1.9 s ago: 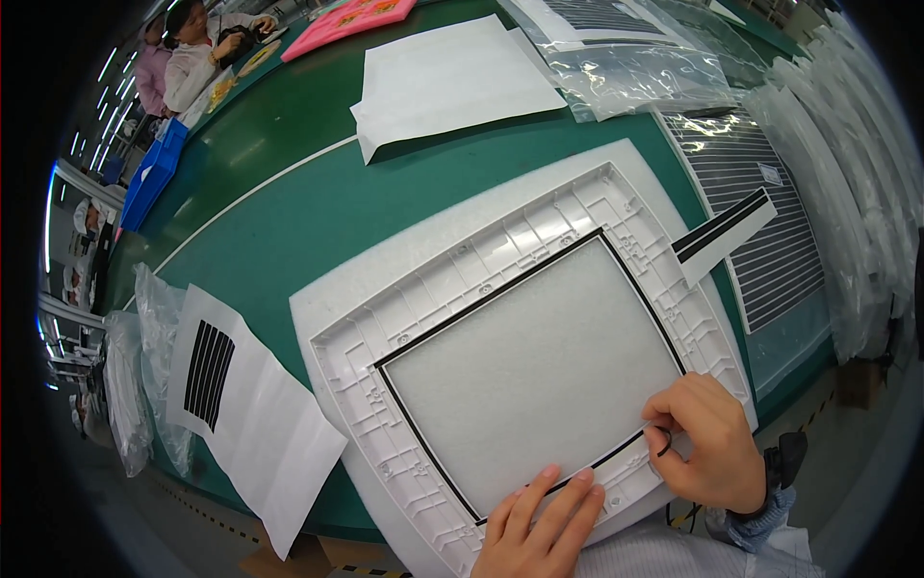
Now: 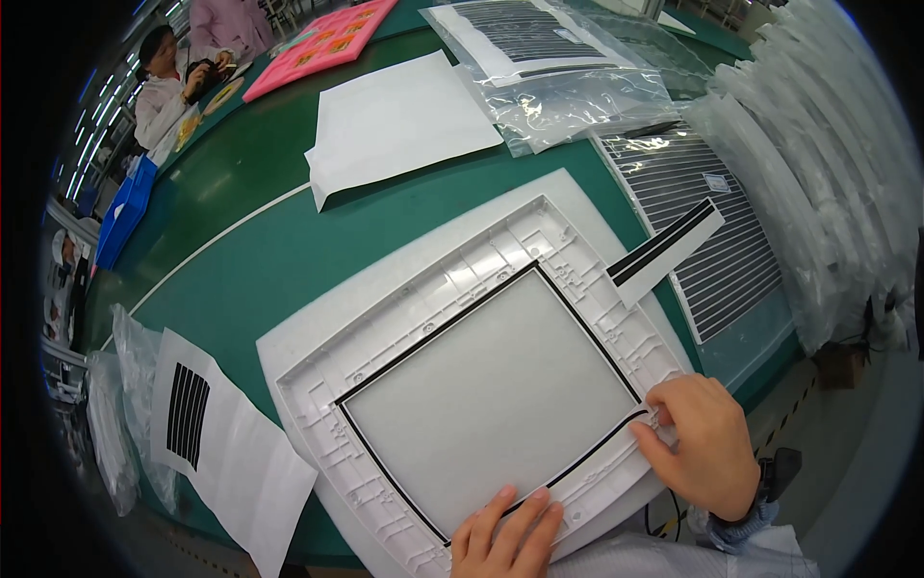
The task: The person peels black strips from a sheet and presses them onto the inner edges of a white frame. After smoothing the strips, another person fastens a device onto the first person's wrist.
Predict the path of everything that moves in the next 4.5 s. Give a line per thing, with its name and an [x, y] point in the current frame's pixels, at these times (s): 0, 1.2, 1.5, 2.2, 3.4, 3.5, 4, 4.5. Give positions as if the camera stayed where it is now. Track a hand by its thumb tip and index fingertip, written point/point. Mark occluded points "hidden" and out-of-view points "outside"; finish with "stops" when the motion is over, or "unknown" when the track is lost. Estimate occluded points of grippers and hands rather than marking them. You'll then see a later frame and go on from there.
black adhesive strip: [556, 481] [512, 477] stops
left hand: [541, 547]/[558, 509] [535, 549]/[539, 517] [502, 521]/[494, 497] [530, 537]/[553, 493] [534, 536]/[551, 517] [529, 563]/[541, 557] [464, 547]/[485, 536] outside/[509, 576]
right hand: [648, 426]/[657, 414] [635, 452]/[633, 426] [618, 443]/[617, 415] [626, 429]/[629, 406] [640, 428]/[638, 407] [678, 415]/[663, 404] [655, 409]/[657, 379] [743, 380]/[718, 382]

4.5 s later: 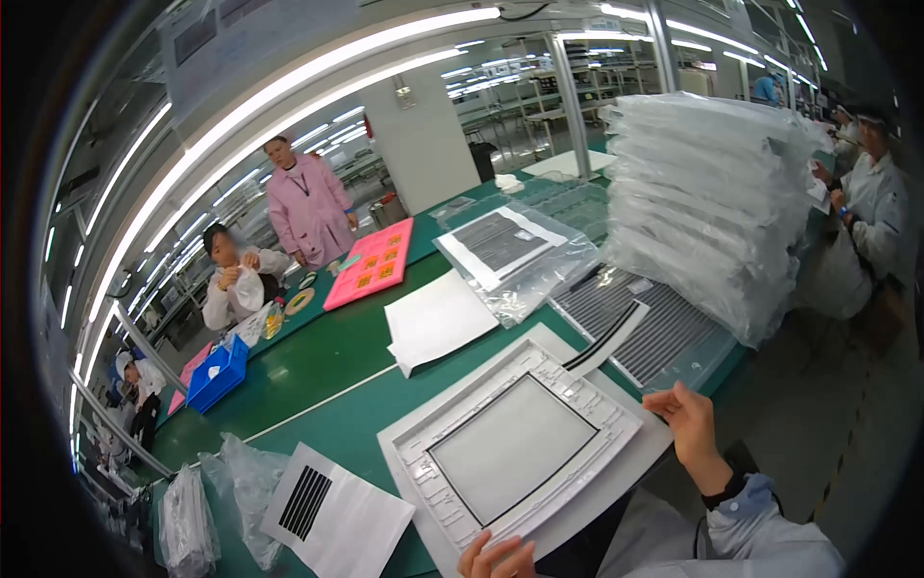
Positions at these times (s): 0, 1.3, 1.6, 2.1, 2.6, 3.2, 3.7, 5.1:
left hand: [528, 555]/[536, 542] [668, 516]/[686, 499] [687, 526]/[692, 503] [684, 510]/[687, 497] [698, 519]/[692, 500] [652, 557]/[652, 516] [482, 554]/[507, 574] [475, 564]/outside
right hand: [672, 389]/[656, 399] [621, 463]/[597, 500] [608, 481]/[619, 484] [659, 410]/[645, 443] [653, 412]/[649, 431] [693, 386]/[675, 419] [627, 455]/[612, 488] outside

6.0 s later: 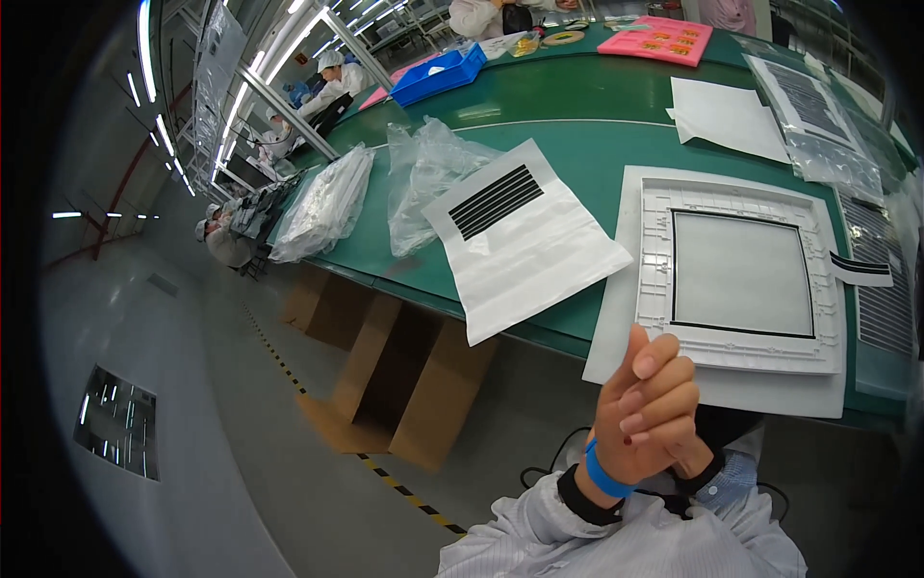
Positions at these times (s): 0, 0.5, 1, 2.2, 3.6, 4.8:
left hand: [643, 329]/[636, 378] [538, 321]/[582, 357] [573, 347]/[613, 350] [622, 323]/[620, 319] [691, 355]/[698, 352] [663, 342]/[666, 351]
right hand: [634, 488]/[597, 466] [589, 486]/[566, 443] [584, 476]/[563, 439] [791, 447]/[790, 417] unknown

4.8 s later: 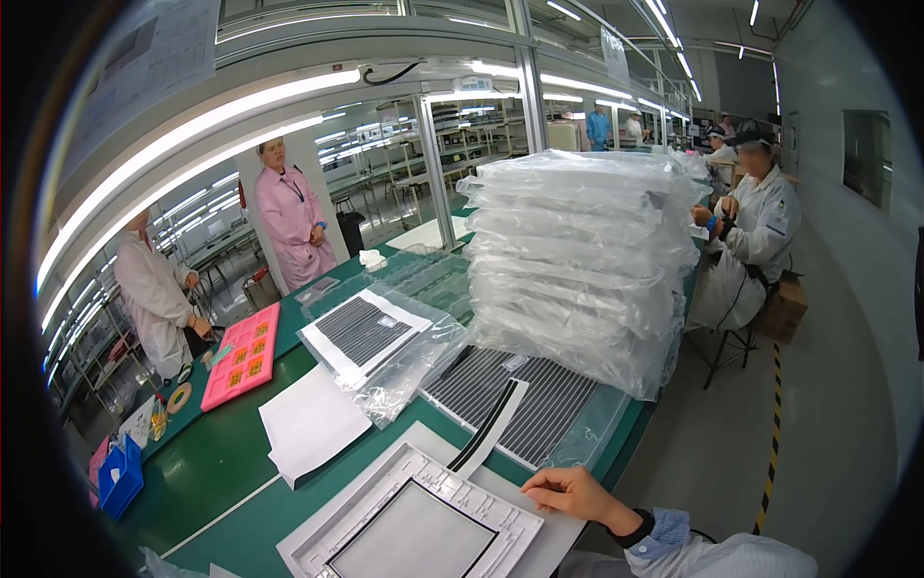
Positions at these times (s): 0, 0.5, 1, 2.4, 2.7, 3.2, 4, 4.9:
left hand: outside outside outside outside outside outside outside outside/[593, 569]
right hand: [531, 492]/[523, 491] [532, 493]/[524, 492] [548, 475]/[544, 478] outside outside unknown

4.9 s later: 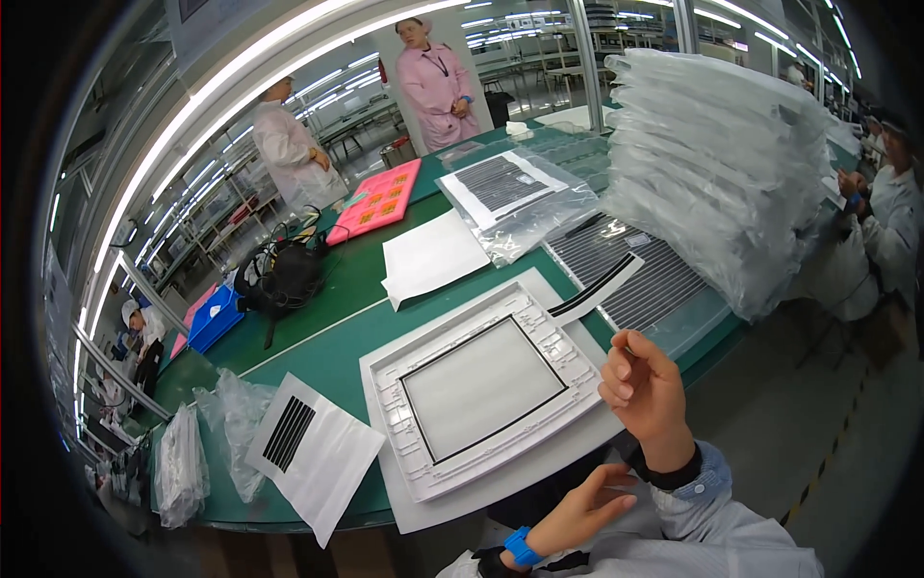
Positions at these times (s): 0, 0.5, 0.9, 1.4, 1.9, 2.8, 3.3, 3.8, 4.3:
left hand: [630, 500]/[630, 471] [647, 492]/[648, 464] [646, 469]/[641, 445] [647, 480]/[644, 458] [642, 486]/[655, 473] [646, 494]/[656, 464] [656, 511]/[687, 443] [664, 509]/[670, 483] [664, 497]/[700, 488]
right hand: [637, 334]/[618, 338] [645, 337]/[621, 350] [649, 336]/[626, 348] [663, 344]/[640, 356] [623, 379]/[600, 401] [644, 384]/[623, 416] [598, 383]/[586, 418] [599, 382]/[608, 390] [646, 350]/[648, 370]

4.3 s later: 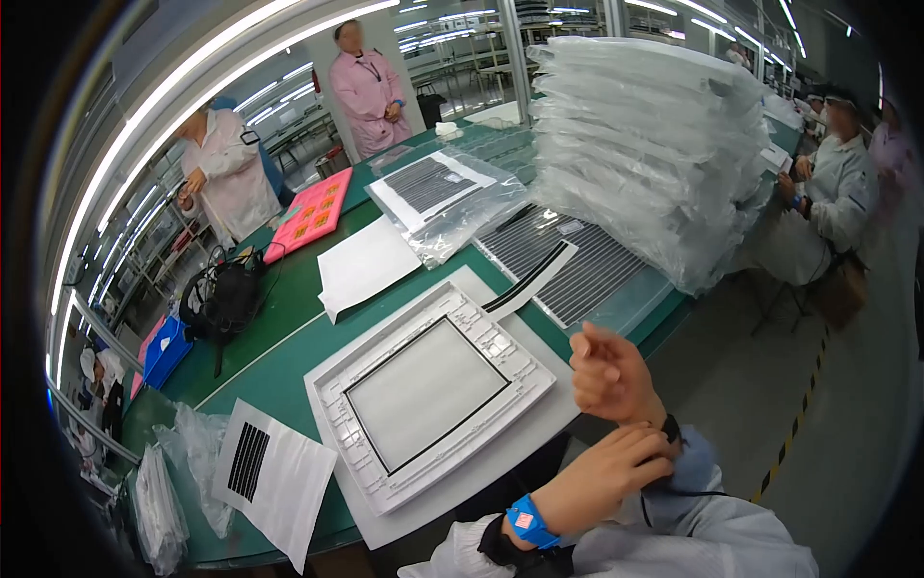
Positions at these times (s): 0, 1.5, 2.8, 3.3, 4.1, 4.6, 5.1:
left hand: [632, 481]/[667, 467] [626, 465]/[613, 458] [335, 466]/[353, 473] [355, 464]/[367, 469] [334, 471]/[352, 486] stops
right hand: [588, 335]/[593, 355] [541, 349]/[535, 371] [663, 303]/[646, 307] [657, 301]/[644, 310] [607, 325]/[598, 344] [625, 318]/[612, 337] [630, 321]/[614, 341]

